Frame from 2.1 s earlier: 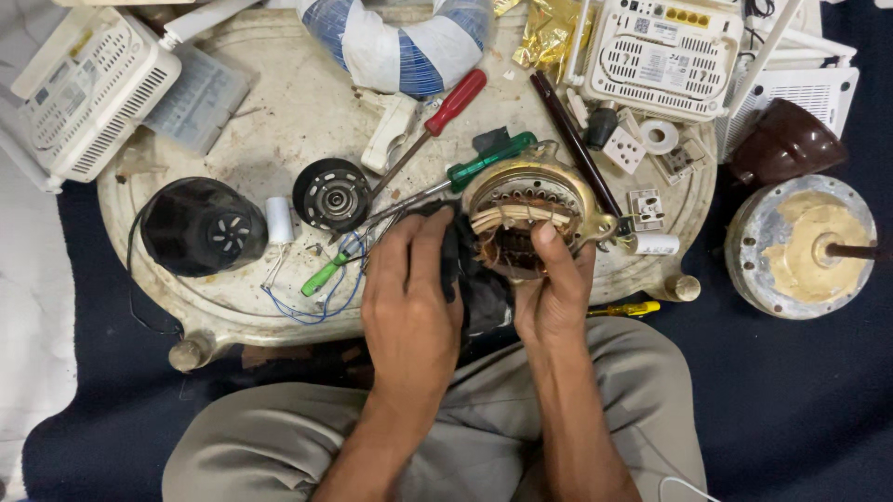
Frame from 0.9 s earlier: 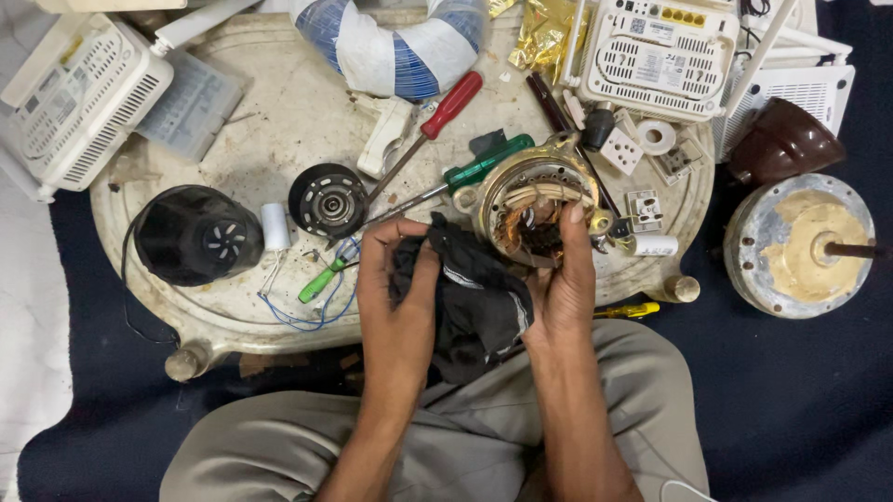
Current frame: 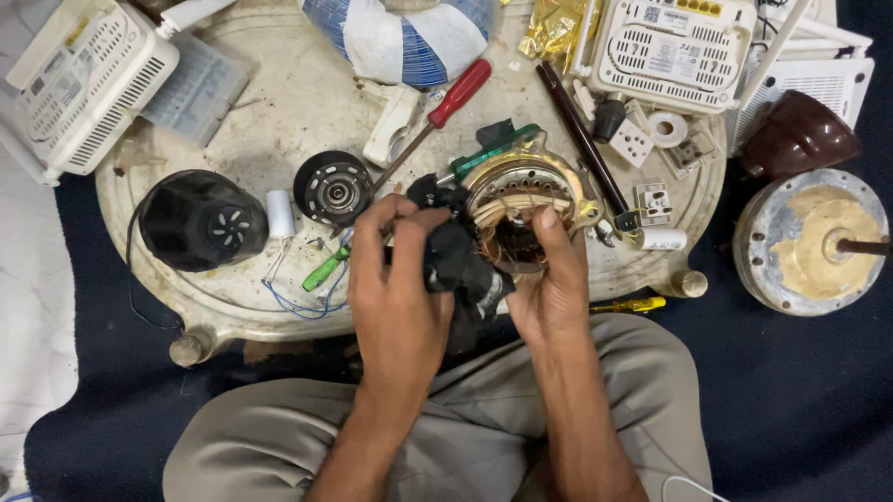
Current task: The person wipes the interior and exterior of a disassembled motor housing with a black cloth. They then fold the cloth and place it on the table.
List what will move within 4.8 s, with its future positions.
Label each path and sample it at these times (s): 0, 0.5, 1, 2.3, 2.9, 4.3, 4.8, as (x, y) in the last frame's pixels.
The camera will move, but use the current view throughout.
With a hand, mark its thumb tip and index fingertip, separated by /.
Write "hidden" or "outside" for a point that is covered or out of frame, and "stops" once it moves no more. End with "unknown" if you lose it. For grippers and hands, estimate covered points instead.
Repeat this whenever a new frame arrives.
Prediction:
motor housing with copper windings: (523, 213) (537, 201) (519, 193) (516, 196) (520, 193) (534, 173) (551, 179)
black cloth: (460, 268) (463, 270) (500, 292) (447, 249) (456, 271) (488, 250) (475, 270)
left hand: (436, 283)/(437, 214) (427, 239)/(407, 210) (483, 319)/(490, 262) (503, 302)/(527, 254) (439, 247)/(408, 233) (514, 300)/(511, 244) (461, 295)/(453, 233)
right hand: (547, 213)/(533, 184) (584, 192)/(559, 177) (598, 194)/(538, 173) (584, 197)/(537, 170) (594, 192)/(545, 160) (578, 214)/(549, 189) (597, 210)/(587, 163)

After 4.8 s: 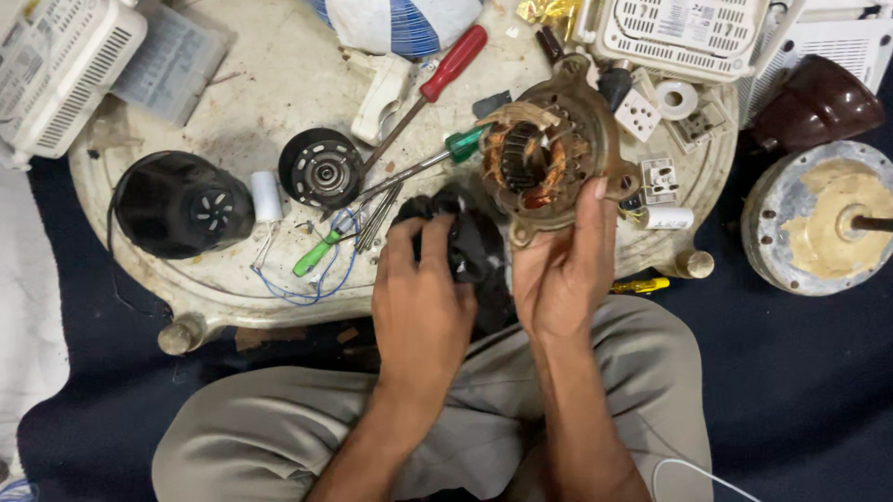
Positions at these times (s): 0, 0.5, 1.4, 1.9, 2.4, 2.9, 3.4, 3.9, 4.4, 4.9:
motor housing with copper windings: (550, 156) (533, 155) (499, 157) (494, 167) (488, 175) (490, 178) (487, 202) (512, 207) (518, 206) (505, 210)
black cloth: (470, 254) (477, 245) (451, 229) (441, 211) (430, 232) (466, 233) (454, 257) (462, 258) (477, 270) (454, 269)
left hand: (456, 280)/(446, 215) (466, 249)/(450, 206) (472, 262)/(488, 196) (463, 276)/(478, 202) (508, 308)/(503, 260) (456, 272)/(452, 204) (429, 272)/(432, 188) (443, 259)/(454, 200) (465, 264)/(469, 221) (433, 278)/(442, 242)
right hand: (598, 190)/(588, 139) (552, 176)/(579, 119) (518, 215)/(545, 124) (515, 222)/(523, 130) (514, 208)/(522, 135) (512, 214)/(512, 139) (512, 214)/(497, 149) (568, 195)/(520, 147) (537, 252)/(545, 161) (547, 276)/(569, 139)

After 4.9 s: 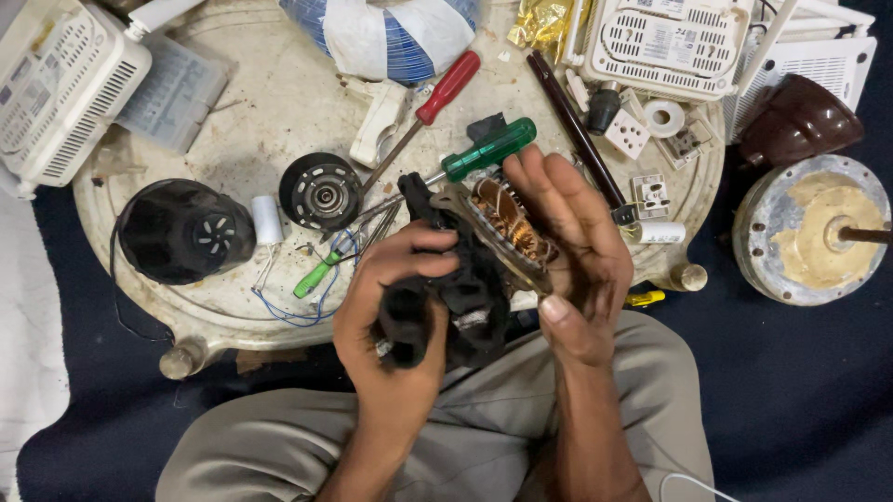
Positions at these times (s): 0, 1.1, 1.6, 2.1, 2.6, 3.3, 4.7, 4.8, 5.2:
motor housing with copper windings: (502, 233) (483, 226) (447, 237) stops
black cloth: (453, 290) (448, 276) (420, 292) (413, 290) (425, 276) (411, 277) (436, 267) (432, 264) (422, 250)
left hand: (434, 300)/(442, 265) (441, 237)/(421, 200) (383, 222)/(388, 213) (411, 231)/(397, 220) (430, 233)/(421, 212) (393, 228)/(389, 211) (422, 274)/(430, 214) (418, 265)/(417, 205) (403, 245)/(394, 193)
right hand: (544, 297)/(562, 162) (487, 268)/(472, 217) (435, 278)/(398, 225) (433, 261)/(412, 223) (464, 247)/(443, 175) (467, 261)/(416, 203) (566, 256)/(528, 156) (552, 287)/(528, 173) (553, 278)/(546, 174)

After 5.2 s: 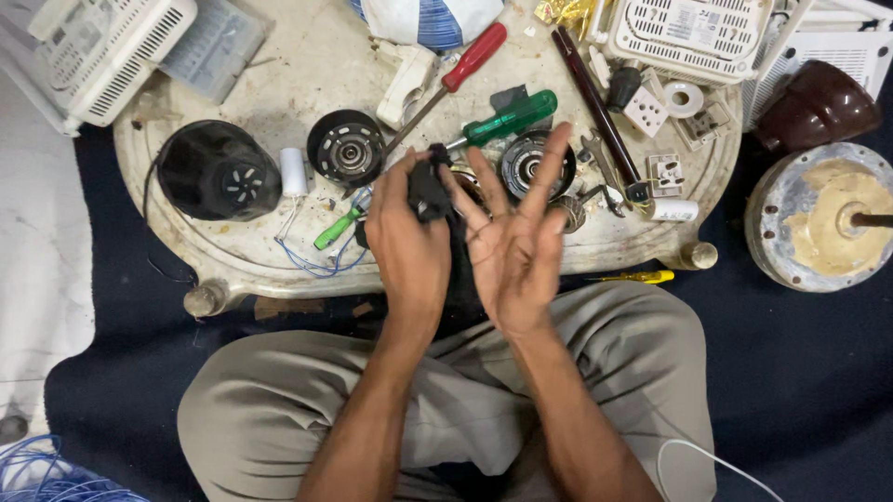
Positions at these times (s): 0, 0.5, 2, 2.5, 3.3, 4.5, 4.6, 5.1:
black cloth: (440, 209) (438, 208) (439, 223) (412, 207) (431, 225) (437, 227) (449, 228) (462, 233)
left hand: (421, 204)/(417, 151) (429, 198)/(420, 153) (467, 192)/(439, 132) (373, 164)/(388, 124) (405, 166)/(398, 164) (365, 175)/(409, 164) (375, 186)/(413, 173) (357, 162)/(398, 158)
right hand: (570, 221)/(565, 135) (568, 222)/(556, 135) (582, 211)/(459, 160) (443, 243)/(440, 207) (470, 229)/(473, 221) (515, 210)/(546, 135) (517, 207)/(518, 155) (549, 219)/(528, 165)

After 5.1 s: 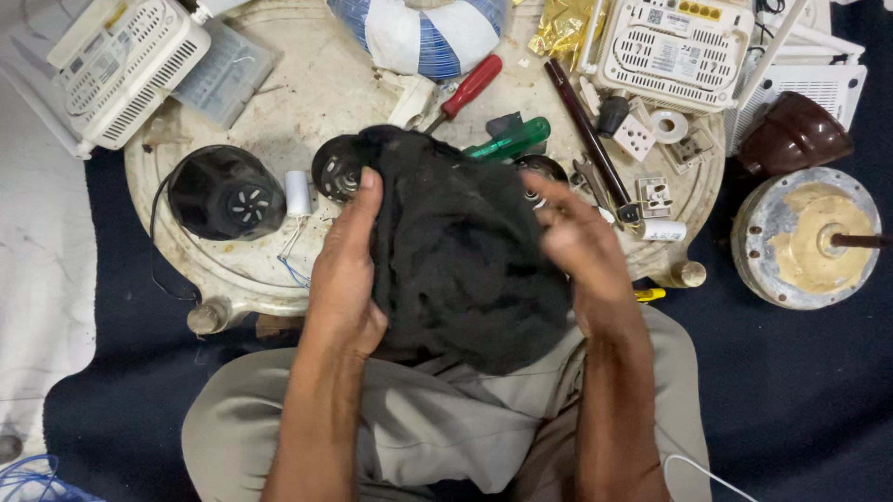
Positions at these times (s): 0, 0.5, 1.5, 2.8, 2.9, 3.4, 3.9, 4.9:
black cloth: (463, 251) (493, 229) (464, 222) (473, 196) (461, 189) (459, 207) (410, 204) (443, 189)
left hand: (364, 183)/(402, 178) (464, 274)/(466, 229) (366, 166)/(361, 178) (333, 166)/(310, 146) (303, 168)/(304, 157) (303, 173)/(292, 150) (235, 165)/(190, 140) (336, 198)/(281, 127)
right hand: (546, 239)/(527, 187) (569, 196)/(567, 147) (496, 251)/(513, 173) (614, 199)/(620, 147) (626, 178)/(644, 130) (640, 179)/(650, 167) (562, 200)/(595, 161) (576, 166)/(583, 156)

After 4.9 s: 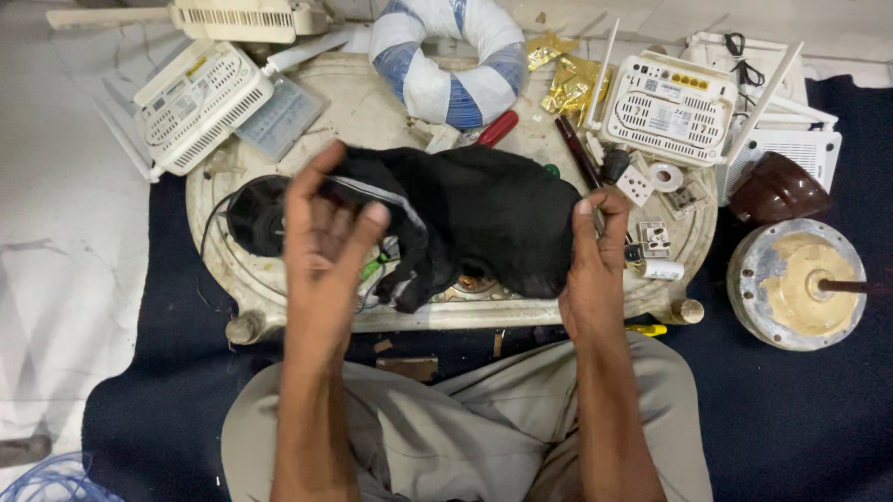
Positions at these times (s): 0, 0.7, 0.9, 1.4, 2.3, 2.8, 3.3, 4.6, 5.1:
black cloth: (467, 220) (492, 207) (488, 207) (471, 229) (444, 223) (463, 217) (461, 214) (453, 214) (457, 224)
left hand: (378, 222)/(338, 162) (529, 311)/(486, 224) (490, 276)/(491, 247) (424, 249)/(432, 215) (379, 192)/(425, 188) (510, 285)/(499, 214) (505, 274)/(488, 210) (489, 268)/(495, 247) (491, 246)/(471, 226)
right hand: (584, 206)/(589, 198) (535, 278)/(593, 166) (549, 273)/(603, 171) (535, 254)/(570, 204) (519, 238)/(483, 256) (508, 245)/(518, 219) (514, 243)/(518, 221) (521, 249)/(541, 203) (508, 257)/(530, 223)

